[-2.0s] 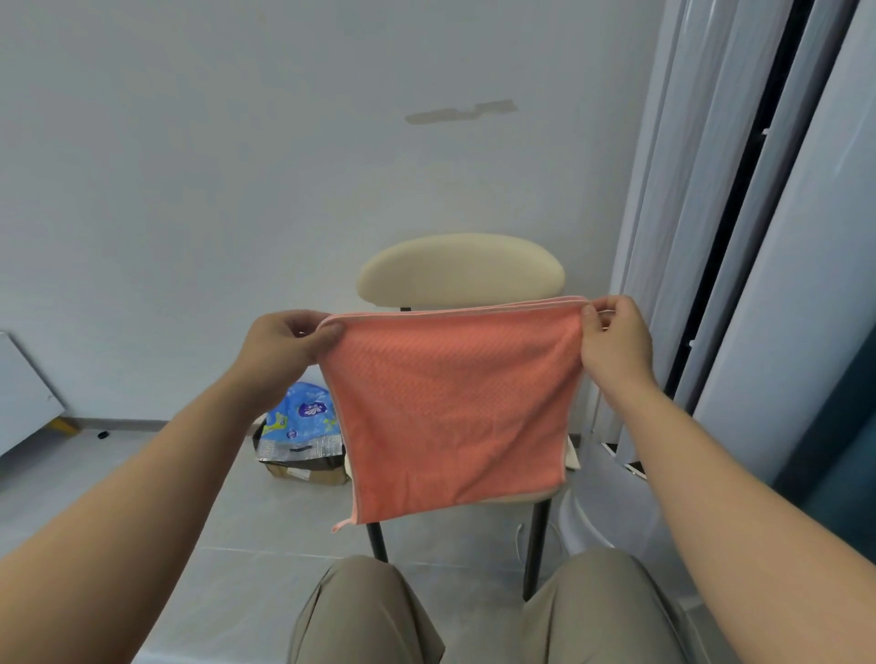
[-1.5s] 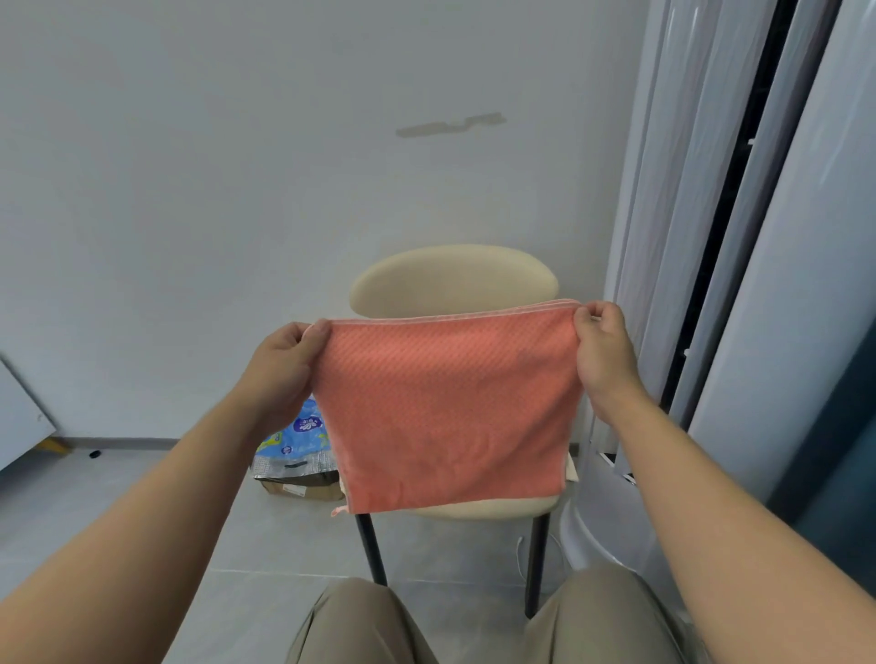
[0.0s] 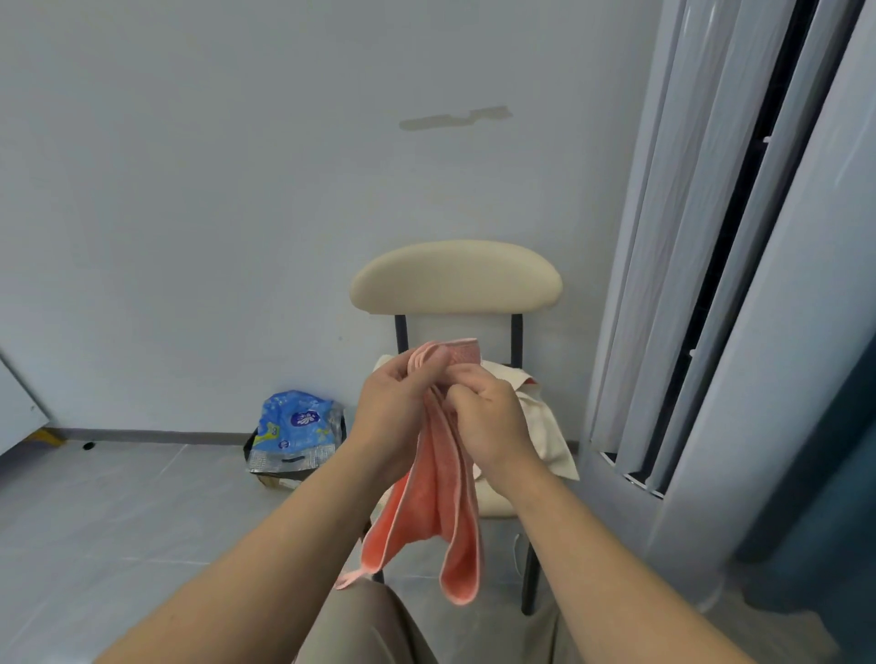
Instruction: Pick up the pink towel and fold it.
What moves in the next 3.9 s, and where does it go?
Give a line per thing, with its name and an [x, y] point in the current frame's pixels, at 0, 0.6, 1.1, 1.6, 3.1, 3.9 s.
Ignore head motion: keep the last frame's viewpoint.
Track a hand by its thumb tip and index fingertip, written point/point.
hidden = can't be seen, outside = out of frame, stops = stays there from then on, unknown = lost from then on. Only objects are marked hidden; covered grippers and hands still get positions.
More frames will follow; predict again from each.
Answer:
coral pink textured towel: [435, 486] [413, 459] [422, 444] [445, 472] [444, 445] [400, 388]
left hand: [439, 354]/[450, 358] [422, 353]/[432, 346] [405, 346]/[414, 338] [374, 358]/[381, 357] [447, 301]/[439, 314] [360, 237]/[356, 250]
right hand: [452, 394]/[421, 370] [489, 390]/[467, 376] [467, 418]/[477, 421] [459, 343]/[491, 380] [462, 418]/[463, 394] [496, 458]/[493, 466]

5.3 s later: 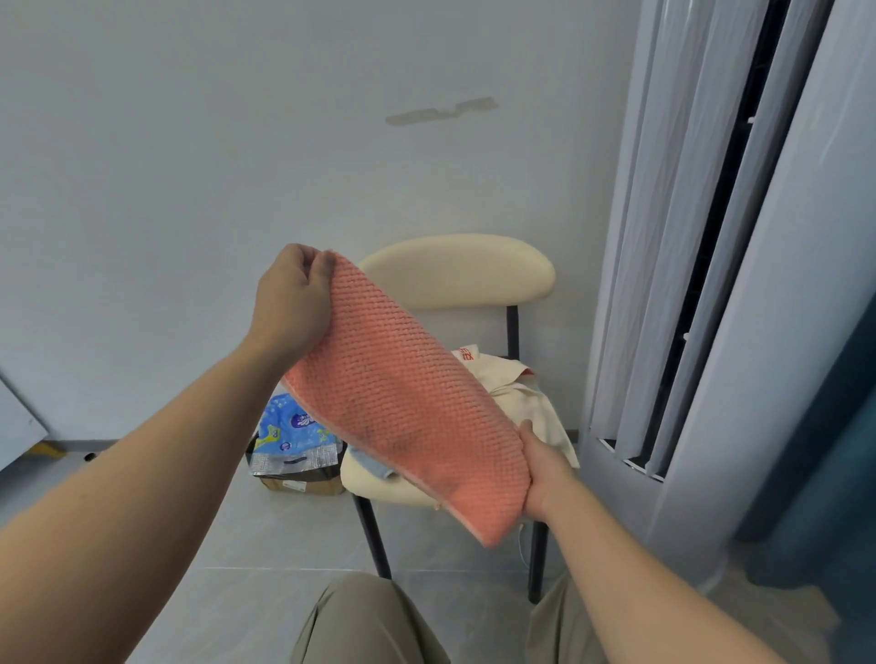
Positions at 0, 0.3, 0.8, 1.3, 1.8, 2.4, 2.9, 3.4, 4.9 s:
coral pink textured towel: [404, 397] [401, 383] [389, 384] [408, 369] [410, 365] [415, 367] [425, 381] [444, 431] [444, 435]
left hand: [321, 248]/[323, 260] [318, 250]/[320, 261] [282, 260]/[289, 271] [256, 282]/[267, 295] [253, 303]/[268, 318] [253, 320]/[261, 334] [282, 326]/[293, 372] [353, 387]/[375, 388] [374, 446]/[362, 398]
right hand: [516, 417]/[494, 440] [530, 418]/[505, 425] [501, 403]/[493, 417] [540, 324]/[512, 333] [528, 299]/[519, 301] [537, 298]/[528, 296] [546, 317]/[536, 321] [513, 371]/[514, 345] [520, 432]/[526, 370]

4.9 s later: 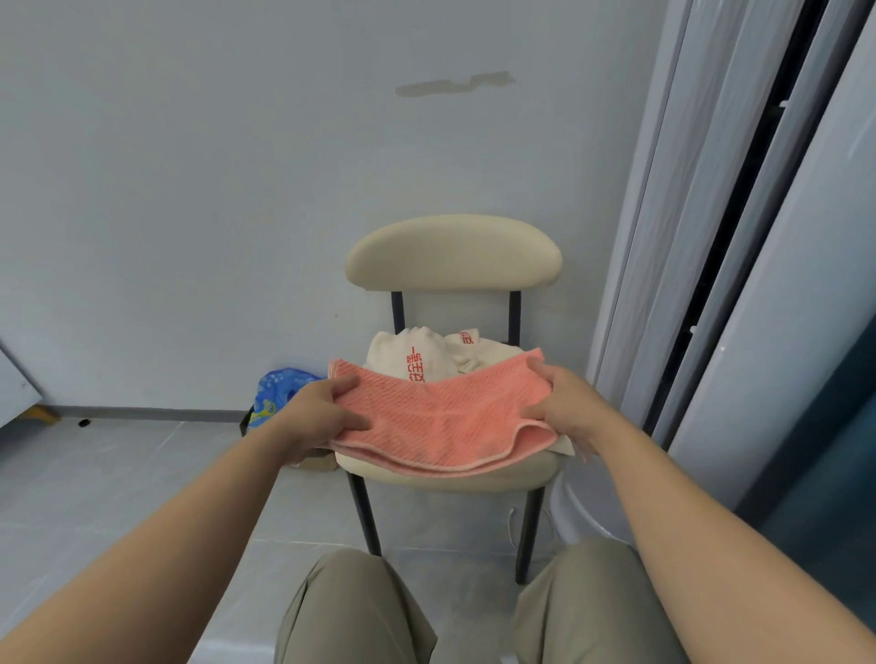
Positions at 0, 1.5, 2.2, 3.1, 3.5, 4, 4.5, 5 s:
coral pink textured towel: [442, 418] [430, 446] [403, 432] [428, 455] [437, 457] [429, 456] [434, 457] [442, 455]
left hand: [371, 425]/[361, 376] [411, 407]/[416, 406] [383, 380]/[392, 384] [387, 398]/[396, 412] [404, 404]/[391, 423] [379, 407]/[380, 423] [379, 414]/[379, 426] [408, 441]/[414, 388]
right hand: [519, 418]/[529, 356] [474, 424]/[475, 400] [448, 467]/[484, 467] [478, 410]/[449, 444] [481, 401]/[474, 427] [468, 416]/[476, 426] [472, 414]/[483, 418] [455, 444]/[493, 404]

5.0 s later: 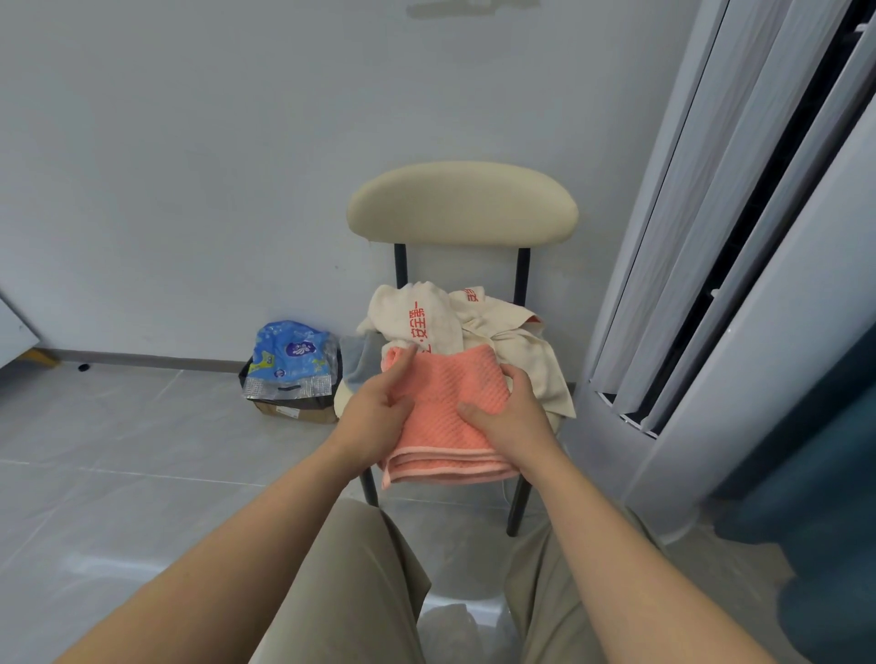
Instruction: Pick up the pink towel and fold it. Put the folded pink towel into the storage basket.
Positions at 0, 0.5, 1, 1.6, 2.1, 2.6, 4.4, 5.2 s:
coral pink textured towel: [443, 411] [444, 398] [344, 297] outside outside outside outside outside
left hand: [409, 395]/[417, 342] [431, 394]/[412, 355] [322, 288]/[304, 263] outside outside outside outside outside
right hand: [457, 400]/[498, 361] [462, 382]/[496, 346] [371, 270]/[358, 243] outside outside outside outside outside

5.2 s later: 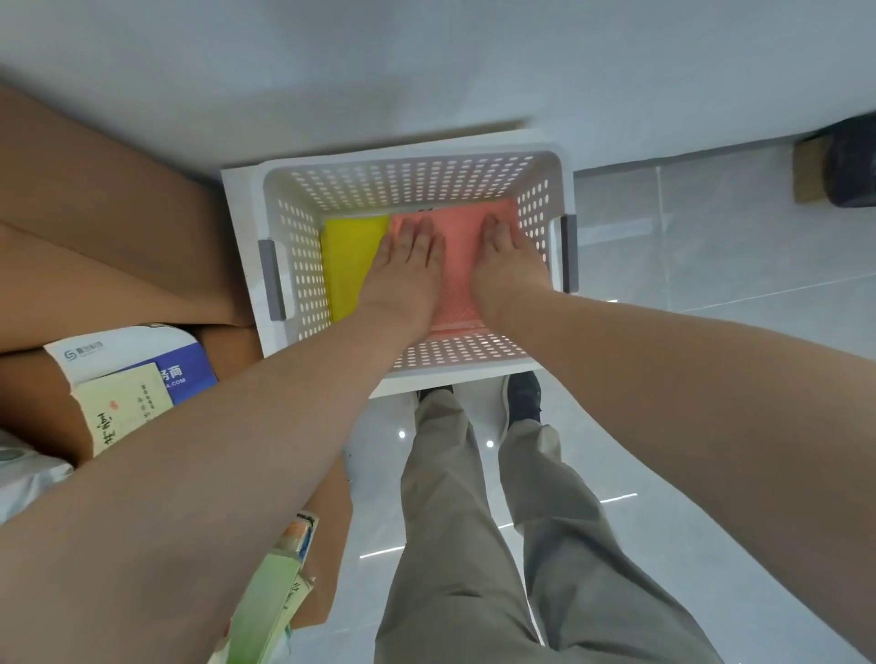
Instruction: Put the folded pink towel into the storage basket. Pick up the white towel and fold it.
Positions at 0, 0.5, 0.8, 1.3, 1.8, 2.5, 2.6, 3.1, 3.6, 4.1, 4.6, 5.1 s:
coral pink textured towel: [457, 267] [516, 251] [516, 251] hidden hidden hidden hidden hidden hidden hidden hidden hidden
left hand: [411, 296]/[434, 227] [541, 359]/[520, 331] outside unknown
right hand: [499, 294]/[488, 233] [705, 334]/[692, 378] outside unknown

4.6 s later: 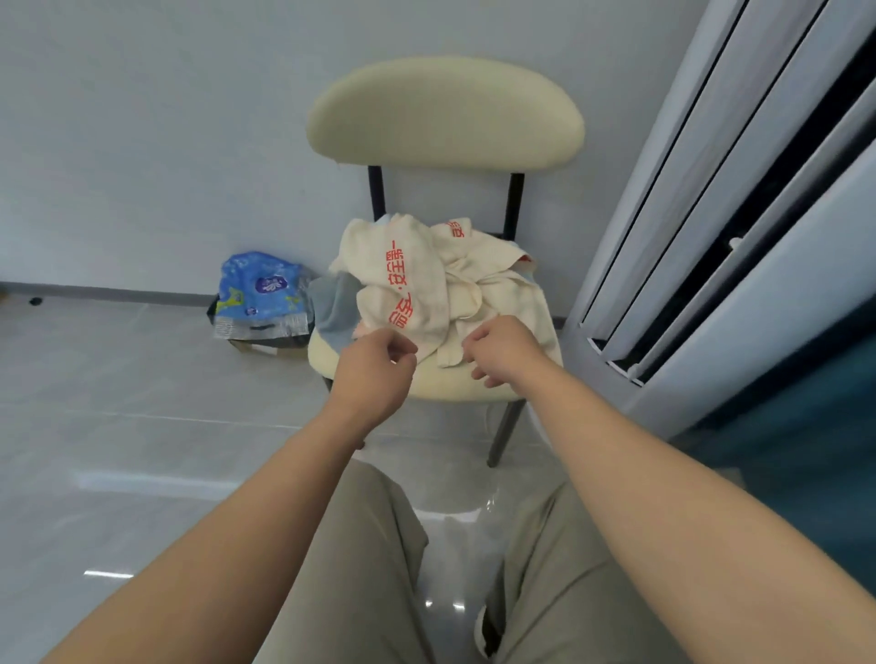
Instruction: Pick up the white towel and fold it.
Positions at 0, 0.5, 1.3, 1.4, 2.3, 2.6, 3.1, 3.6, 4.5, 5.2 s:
white towel with red lettering: [398, 281] [398, 281] [412, 240] [423, 234] [416, 196] [419, 197] [425, 219] [423, 200] [405, 243] [435, 206]
left hand: [407, 356]/[414, 352] [387, 339]/[398, 325] [425, 273]/[380, 214] [434, 249]/[399, 203] [366, 76]/[400, 48] [377, 66]/[409, 27] [375, 89]/[398, 63] [394, 58]/[415, 54] [340, 119]/[339, 110] [258, 137]/[281, 108]
right hand: [477, 341]/[467, 352] [440, 306]/[432, 304] [418, 181]/[391, 136] [421, 163]/[401, 117] [414, 195]/[427, 130] [414, 219]/[444, 169] [424, 267]/[445, 252] [434, 239]/[441, 250] [400, 158]/[413, 171] outside

